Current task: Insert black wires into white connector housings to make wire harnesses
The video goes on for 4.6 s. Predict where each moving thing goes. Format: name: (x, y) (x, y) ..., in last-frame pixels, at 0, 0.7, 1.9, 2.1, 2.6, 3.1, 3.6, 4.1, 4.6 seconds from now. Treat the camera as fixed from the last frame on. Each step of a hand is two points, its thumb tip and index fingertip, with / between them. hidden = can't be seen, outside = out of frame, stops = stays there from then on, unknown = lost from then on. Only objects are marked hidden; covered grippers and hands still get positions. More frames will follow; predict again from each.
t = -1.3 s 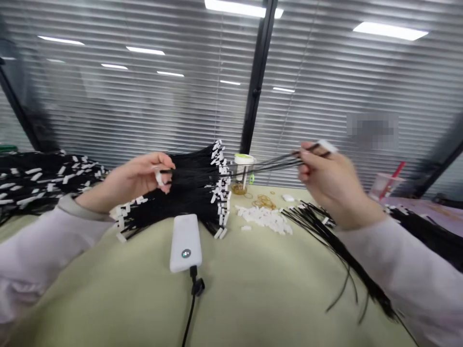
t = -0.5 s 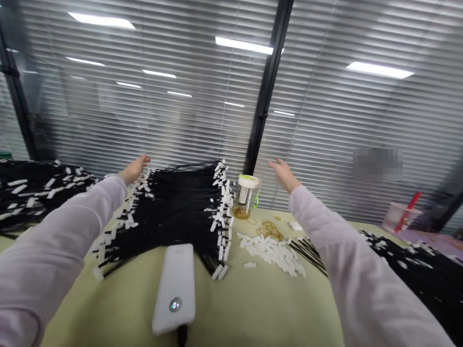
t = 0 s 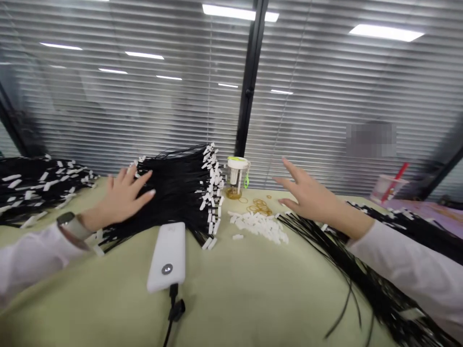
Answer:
black wire bundle with a long white connector: hidden hidden hidden hidden (336, 173) (449, 155) (341, 255) (262, 308) (289, 315)
left hand: (153, 192)/(152, 174) (150, 227)/(157, 202) (145, 227)/(160, 201) (161, 269)/(178, 242) (157, 275)/(175, 248) (198, 316)/(219, 267) (216, 212)/(252, 244) (243, 289)/(235, 289) (231, 289)/(225, 287)
right hand: (282, 199)/(275, 178) (189, 229)/(191, 197) (255, 207)/(251, 192) (305, 232)/(317, 238) (352, 180)/(344, 184) (455, 166)/(443, 170) (316, 201)/(313, 211) (285, 328)/(281, 333) (333, 267)/(324, 257)

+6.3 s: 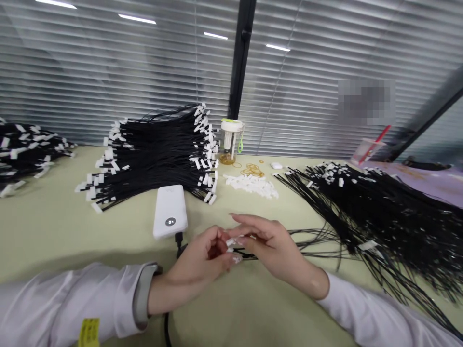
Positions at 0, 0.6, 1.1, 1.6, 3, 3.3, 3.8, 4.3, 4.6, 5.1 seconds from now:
black wire bundle with a long white connector: (304, 245) (305, 244) (309, 244) (256, 263) (273, 269) (271, 280) (276, 276) (272, 275) (271, 275) (265, 275)
small white connector housing: (232, 242) (235, 248) (239, 253) (229, 233) (224, 225) (231, 238) (230, 232) (226, 225) stops
left hand: (240, 255)/(228, 251) (240, 262)/(229, 258) (241, 264)/(228, 272) (231, 240)/(222, 256) (226, 227)/(217, 247) (238, 243)/(222, 256) (232, 233)/(222, 250) (227, 228)/(224, 243) stops
right hand: (238, 242)/(229, 219) (243, 240)/(240, 218) (245, 245)/(236, 221) (241, 255)/(245, 264) (295, 181)/(286, 182) (231, 231)/(230, 239) (274, 192)/(270, 177) (255, 219)/(257, 224) (251, 224)/(254, 233) (252, 227)/(246, 230)

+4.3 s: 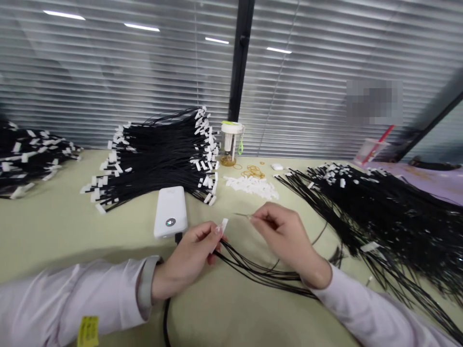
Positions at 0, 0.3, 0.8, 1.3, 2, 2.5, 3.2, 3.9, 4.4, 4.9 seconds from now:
black wire bundle with a long white connector: (269, 275) (268, 274) (263, 275) (262, 284) (266, 265) (240, 244) (240, 247) (240, 248) (257, 252) (272, 254)
left hand: (225, 227)/(223, 243) (223, 226)/(223, 242) (223, 225)/(222, 241) (228, 235)/(221, 253) (222, 223)/(221, 238) (225, 225)/(221, 241) (227, 229)/(220, 245) stops
right hand: (253, 219)/(255, 224) (249, 224)/(252, 233) (250, 227)/(244, 230) (241, 234)/(236, 235) (263, 213)/(267, 221) (238, 243)/(238, 247) (239, 241)/(240, 249) (243, 246)/(249, 253) (267, 223)/(268, 231) (329, 169)/(324, 162)

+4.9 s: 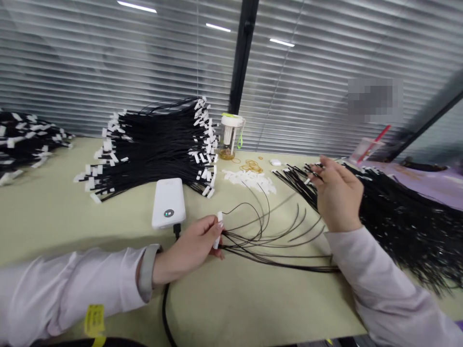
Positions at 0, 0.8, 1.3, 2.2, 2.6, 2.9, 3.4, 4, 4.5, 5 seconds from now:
black wire bundle with a long white connector: (269, 246) (261, 259) (259, 261) (251, 265) (252, 234) (250, 242) (253, 242) (254, 245) (259, 252) (258, 257)
small white connector housing: (220, 217) (227, 223) (228, 226) (229, 229) (212, 208) (215, 211) (220, 216) (222, 218) stops
left hand: (227, 223)/(221, 236) (233, 232)/(224, 245) (234, 234)/(224, 248) (234, 239)/(226, 254) (218, 214)/(221, 222) (222, 216)/(222, 227) (229, 223)/(224, 235) (229, 225)/(225, 237) stops
right hand: (328, 164)/(324, 158) (244, 221)/(240, 212) (244, 224)/(240, 216) (239, 223)/(239, 218) (270, 237)/(276, 243) (266, 257)/(277, 269) (263, 243)/(273, 238) (273, 212)/(272, 215) (260, 216)/(252, 199) (249, 220)/(246, 225)

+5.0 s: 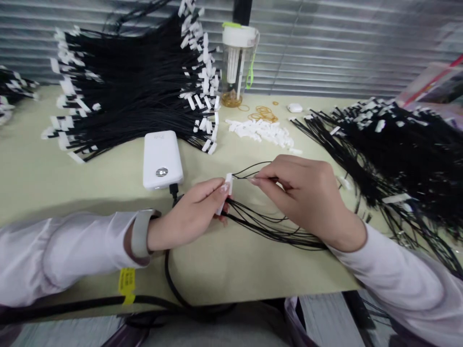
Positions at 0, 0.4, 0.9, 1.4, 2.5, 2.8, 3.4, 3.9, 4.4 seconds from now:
black wire bundle with a long white connector: (271, 224) (270, 227) (267, 236) (267, 238) (249, 196) (246, 196) (256, 200) (277, 212) (270, 213)
small white connector housing: (229, 180) (229, 181) (230, 185) (231, 187) (222, 173) (221, 171) (224, 174) (227, 178) (229, 179)
left hand: (233, 185)/(232, 201) (233, 187)/(233, 204) (235, 192)/(230, 208) (236, 194)/(231, 211) (228, 179)/(228, 191) (226, 177)/(227, 192) (231, 179)/(228, 197) (234, 186)/(231, 202) (236, 188)/(232, 202)
right hand: (261, 180)/(257, 185) (259, 183)/(255, 185) (252, 192)/(247, 194) (251, 190)/(244, 189) (250, 207)/(258, 211) (248, 203)/(253, 204) (265, 195)/(274, 202) (399, 100)/(387, 78) (270, 173)/(273, 183)

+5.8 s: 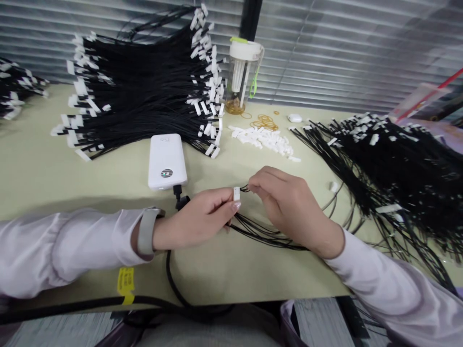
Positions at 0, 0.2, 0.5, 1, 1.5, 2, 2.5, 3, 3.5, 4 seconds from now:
black wire bundle with a long white connector: (266, 231) (264, 232) (263, 234) (271, 207) (268, 195) (272, 205) (270, 217) (270, 221) (268, 227) (266, 237)
small white connector housing: (237, 194) (236, 195) (237, 197) (225, 176) (219, 172) (226, 177) (230, 179) (231, 180) (232, 183) (234, 188)
left hand: (239, 202)/(232, 219) (240, 204)/(232, 221) (242, 207)/(230, 222) (232, 184)/(230, 197) (229, 177)/(227, 190) (233, 184)/(230, 199) (233, 187)/(233, 202) (235, 187)/(233, 202) (236, 188)/(233, 205) (237, 194)/(231, 212)
right hand: (259, 189)/(250, 193) (257, 190)/(249, 193) (259, 191)/(248, 193) (289, 167)/(296, 173) (292, 184)/(286, 186) (310, 159)/(310, 130) (273, 181)/(275, 186) (272, 183)/(270, 184) (276, 183)/(267, 186) (256, 195)/(255, 194)

